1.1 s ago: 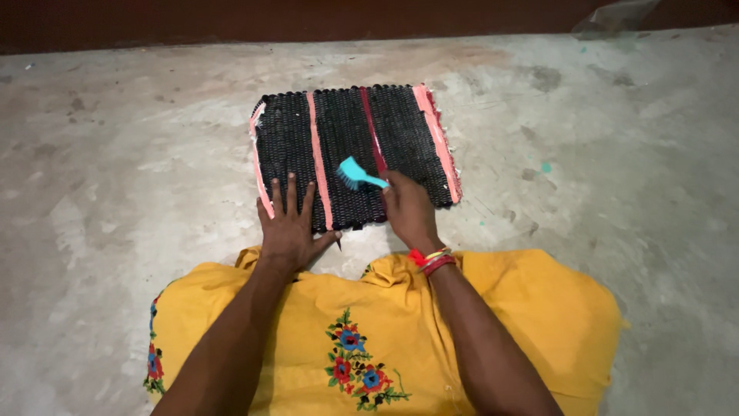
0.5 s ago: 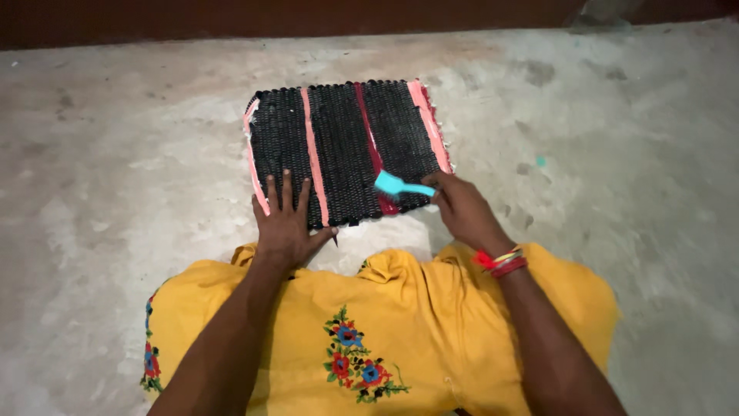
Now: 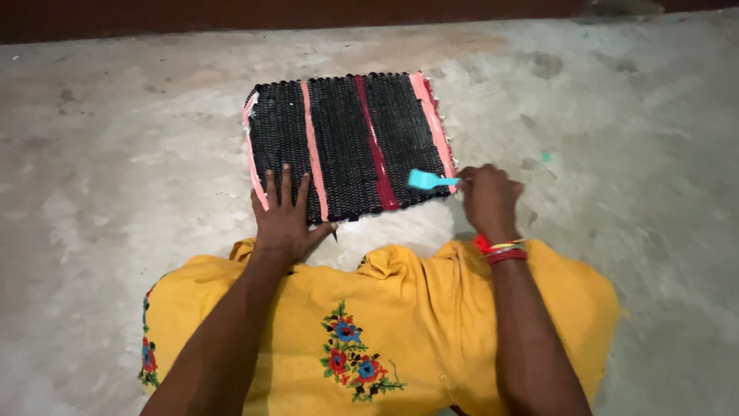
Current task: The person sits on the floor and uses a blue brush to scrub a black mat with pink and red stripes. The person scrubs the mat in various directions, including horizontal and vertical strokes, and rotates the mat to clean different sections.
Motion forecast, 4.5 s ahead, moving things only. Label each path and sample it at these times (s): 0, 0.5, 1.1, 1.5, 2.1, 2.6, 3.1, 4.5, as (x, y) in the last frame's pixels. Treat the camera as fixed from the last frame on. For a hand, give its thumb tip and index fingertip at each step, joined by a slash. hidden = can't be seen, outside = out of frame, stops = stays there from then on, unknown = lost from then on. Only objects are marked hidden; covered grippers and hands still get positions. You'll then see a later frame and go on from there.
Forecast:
blue scrub brush: (431, 180) (440, 190) (449, 180) (411, 184) (414, 176) (405, 177) (405, 178) (475, 172)
right hand: (462, 183)/(459, 180) (463, 189)/(466, 186) (472, 183)/(475, 182) (448, 185)/(447, 182) (449, 184)/(453, 184) (438, 186)/(436, 171) (437, 188)/(438, 183) (500, 178)/(503, 180)

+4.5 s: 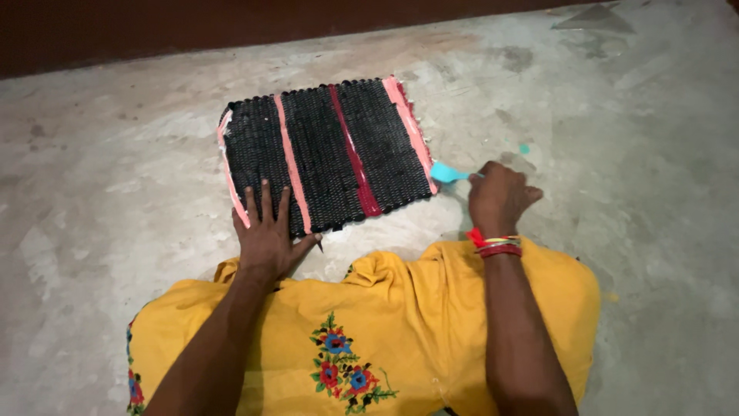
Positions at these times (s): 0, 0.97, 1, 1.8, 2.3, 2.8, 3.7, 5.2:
blue scrub brush: (451, 174) (440, 162) (444, 157) (442, 154) (430, 153) (419, 170) (438, 155) (428, 154)
right hand: (476, 178)/(479, 180) (457, 173)/(465, 173) (461, 170)/(470, 171) (460, 171)/(470, 170) (454, 170)/(461, 170) (447, 178)/(452, 179) (458, 172)/(464, 172) (450, 175)/(447, 158)

